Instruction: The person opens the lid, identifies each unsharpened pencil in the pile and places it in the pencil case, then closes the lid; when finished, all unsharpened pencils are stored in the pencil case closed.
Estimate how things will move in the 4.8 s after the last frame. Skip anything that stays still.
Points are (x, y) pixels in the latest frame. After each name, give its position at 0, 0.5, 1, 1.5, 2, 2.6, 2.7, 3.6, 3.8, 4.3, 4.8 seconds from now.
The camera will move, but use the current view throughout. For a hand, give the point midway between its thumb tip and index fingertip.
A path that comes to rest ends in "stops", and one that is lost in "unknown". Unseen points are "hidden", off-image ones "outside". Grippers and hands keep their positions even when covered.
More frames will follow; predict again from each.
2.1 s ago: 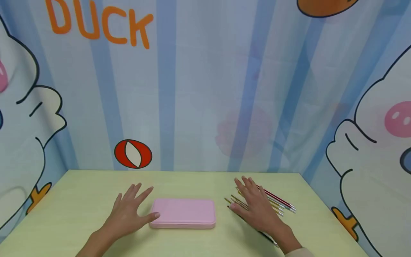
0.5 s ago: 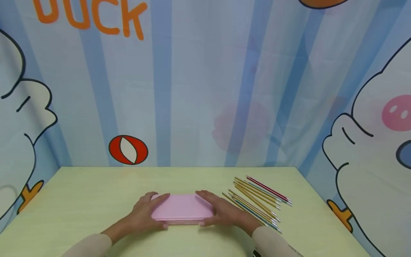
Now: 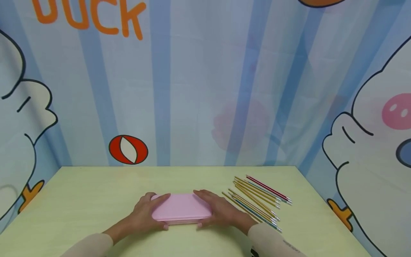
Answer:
left hand: (172, 204) (172, 204) (173, 204) (173, 204) (172, 204) (171, 203) (171, 203) (166, 199) (165, 198) (162, 195) (161, 194)
right hand: (196, 202) (195, 203) (194, 204) (195, 203) (196, 201) (198, 204) (198, 204) (201, 205) (200, 203) (203, 191) (202, 172)

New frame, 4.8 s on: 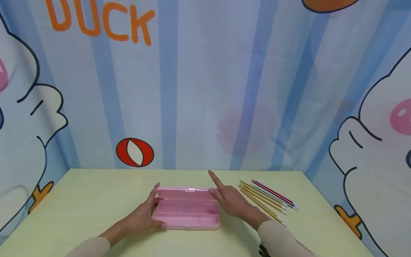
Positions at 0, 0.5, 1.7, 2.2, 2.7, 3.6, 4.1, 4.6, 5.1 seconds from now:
pink pencil case: (187, 211) (187, 211) (189, 204) stops
left hand: (166, 197) (168, 197) (168, 201) (173, 203) stops
right hand: (208, 176) (207, 190) (207, 175) (207, 174) (207, 174) (216, 176) (227, 182) (244, 179) (259, 181)

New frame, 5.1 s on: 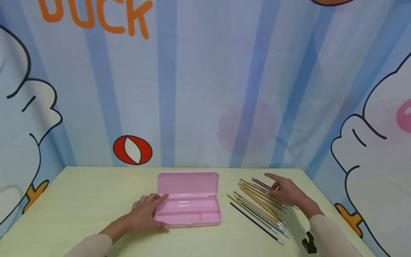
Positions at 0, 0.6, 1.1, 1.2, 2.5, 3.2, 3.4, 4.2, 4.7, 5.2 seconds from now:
right hand: (260, 180) (272, 183) (273, 187) (273, 187) (270, 188) (270, 188) (268, 187) (269, 189) stops

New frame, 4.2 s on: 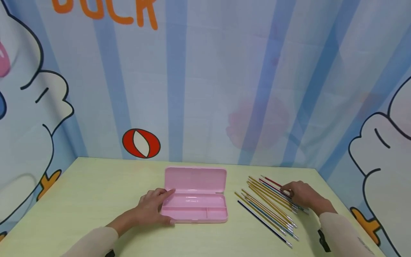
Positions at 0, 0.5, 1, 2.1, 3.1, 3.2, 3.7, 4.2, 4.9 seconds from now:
red striped unsharpened pencil: (283, 194) (284, 193) (284, 190) (269, 185) (258, 190) (257, 191) (248, 197) (231, 195) (211, 199)
right hand: (279, 189) (280, 189) (282, 188) (268, 184) (257, 188) (256, 189) (248, 193) (233, 190) (213, 193)

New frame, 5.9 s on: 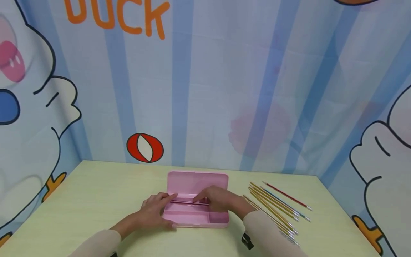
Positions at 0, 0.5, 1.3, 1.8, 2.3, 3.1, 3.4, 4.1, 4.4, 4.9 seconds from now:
right hand: (199, 198) (200, 195) (218, 192) (242, 185) (257, 185) (265, 188) stops

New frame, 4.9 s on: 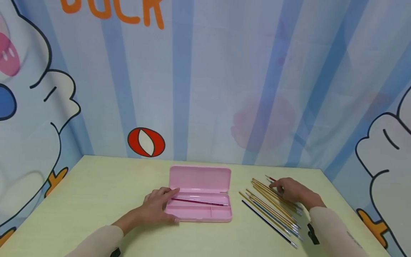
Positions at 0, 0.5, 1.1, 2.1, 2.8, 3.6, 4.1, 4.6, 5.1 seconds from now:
yellow unsharpened pencil: (277, 194) (277, 194) (276, 192) (277, 193) (277, 192) (274, 186) (270, 191) (264, 197) (249, 198)
right hand: (268, 185) (269, 186) (269, 186) (270, 186) (268, 185) (264, 181) (263, 187) (258, 194) (243, 193)

